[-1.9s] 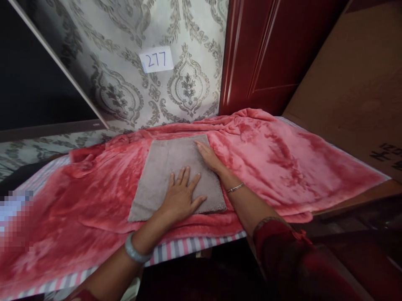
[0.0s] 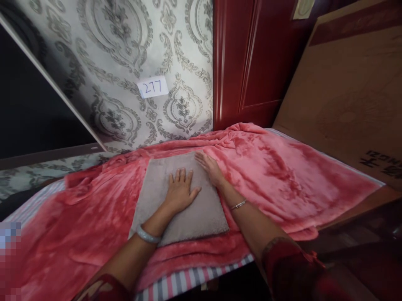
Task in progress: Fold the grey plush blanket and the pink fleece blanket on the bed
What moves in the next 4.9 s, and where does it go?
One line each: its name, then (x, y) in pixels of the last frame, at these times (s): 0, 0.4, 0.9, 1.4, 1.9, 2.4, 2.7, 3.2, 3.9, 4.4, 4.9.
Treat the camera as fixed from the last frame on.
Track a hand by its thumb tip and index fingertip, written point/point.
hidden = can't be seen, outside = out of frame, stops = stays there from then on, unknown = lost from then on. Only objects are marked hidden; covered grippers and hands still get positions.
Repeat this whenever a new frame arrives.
grey plush blanket: (178, 194) (178, 194) (178, 194) (178, 194) (178, 194) (176, 197) (170, 198) (169, 198) (171, 195) (170, 196) (169, 198)
left hand: (199, 188)/(191, 172) (185, 195)/(180, 178) (169, 172)/(165, 161) (164, 171)/(157, 165) (151, 183)/(145, 174) (149, 187)/(147, 177) (145, 187)/(146, 181) (147, 187)/(151, 185) (146, 186)/(149, 187) (143, 189)/(148, 181) (146, 188)/(152, 187)
right hand: (203, 154)/(192, 151) (188, 170)/(181, 166) (181, 181)/(180, 170) (182, 182)/(180, 171) (194, 170)/(195, 159) (201, 166)/(200, 164) (197, 167)/(197, 168) (195, 168)/(194, 155) (200, 162)/(195, 165) (197, 168)/(194, 162) (196, 167)/(194, 166)

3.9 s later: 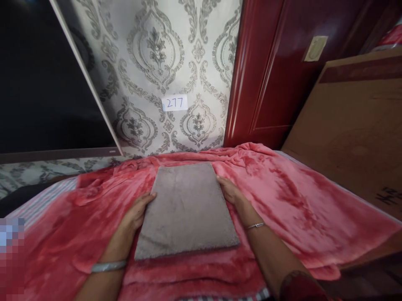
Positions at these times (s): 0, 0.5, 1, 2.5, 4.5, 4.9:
grey plush blanket: (186, 207) (185, 208) (183, 210) (186, 204) (180, 218) (181, 215)
left hand: (159, 195)/(161, 196) (157, 197)/(160, 190) (159, 197)/(163, 196) (161, 198)/(163, 198) (159, 199)/(161, 189) (182, 220)/(184, 198)
right hand: (214, 176)/(208, 178) (212, 183)/(207, 175) (210, 181)/(207, 180) (208, 182)/(206, 176) (213, 200)/(210, 189) (193, 207)/(193, 189)

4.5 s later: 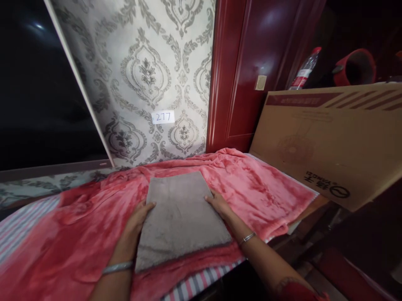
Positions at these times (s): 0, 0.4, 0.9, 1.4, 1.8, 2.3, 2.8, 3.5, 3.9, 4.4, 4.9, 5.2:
left hand: (157, 203)/(156, 196) (181, 218)/(179, 200) (181, 220)/(175, 199) (164, 203)/(159, 190) (162, 205)/(158, 196) (156, 197)/(152, 190) (185, 223)/(183, 202) (185, 228)/(181, 200) (188, 229)/(183, 203) (179, 249)/(175, 223) (181, 192)/(176, 183) (178, 194)/(170, 184)
right hand: (204, 198)/(201, 190) (188, 206)/(186, 192) (182, 191)/(184, 181) (169, 216)/(162, 202) (171, 195)/(171, 185) (149, 282)/(137, 258) (190, 237)/(188, 214) (190, 205)/(188, 192) (190, 208)/(188, 194) stops

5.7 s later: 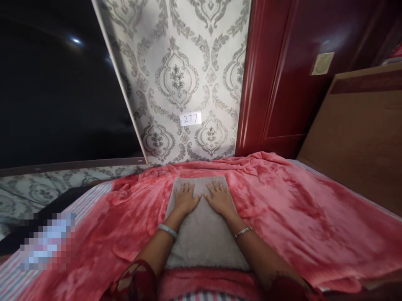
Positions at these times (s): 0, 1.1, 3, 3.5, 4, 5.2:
grey plush blanket: (203, 219) (203, 219) (205, 233) (205, 236) (296, 236) hidden
left hand: (199, 194)/(192, 184) (195, 193)/(188, 184) (177, 230)/(183, 228) (180, 219)/(174, 204) (273, 184)/(266, 164) unknown

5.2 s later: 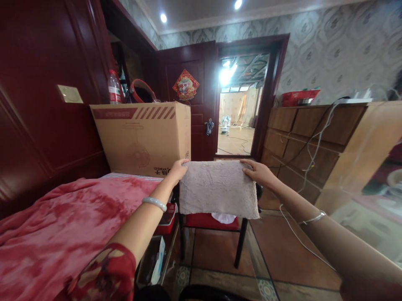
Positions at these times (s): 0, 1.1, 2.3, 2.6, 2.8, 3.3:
left hand: (188, 169)/(191, 161) (202, 193)/(201, 164) unknown
right hand: (243, 169)/(238, 162) (226, 188)/(221, 164) (81, 292)/(79, 278) (84, 292)/(84, 277) (85, 290)/(85, 276) (85, 288)/(84, 277)

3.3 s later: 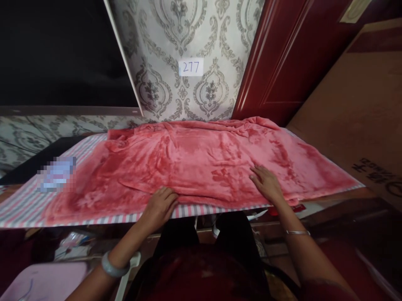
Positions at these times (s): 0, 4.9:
pink fleece blanket: (201, 161) (200, 134)
right hand: (251, 176)/(249, 169) outside

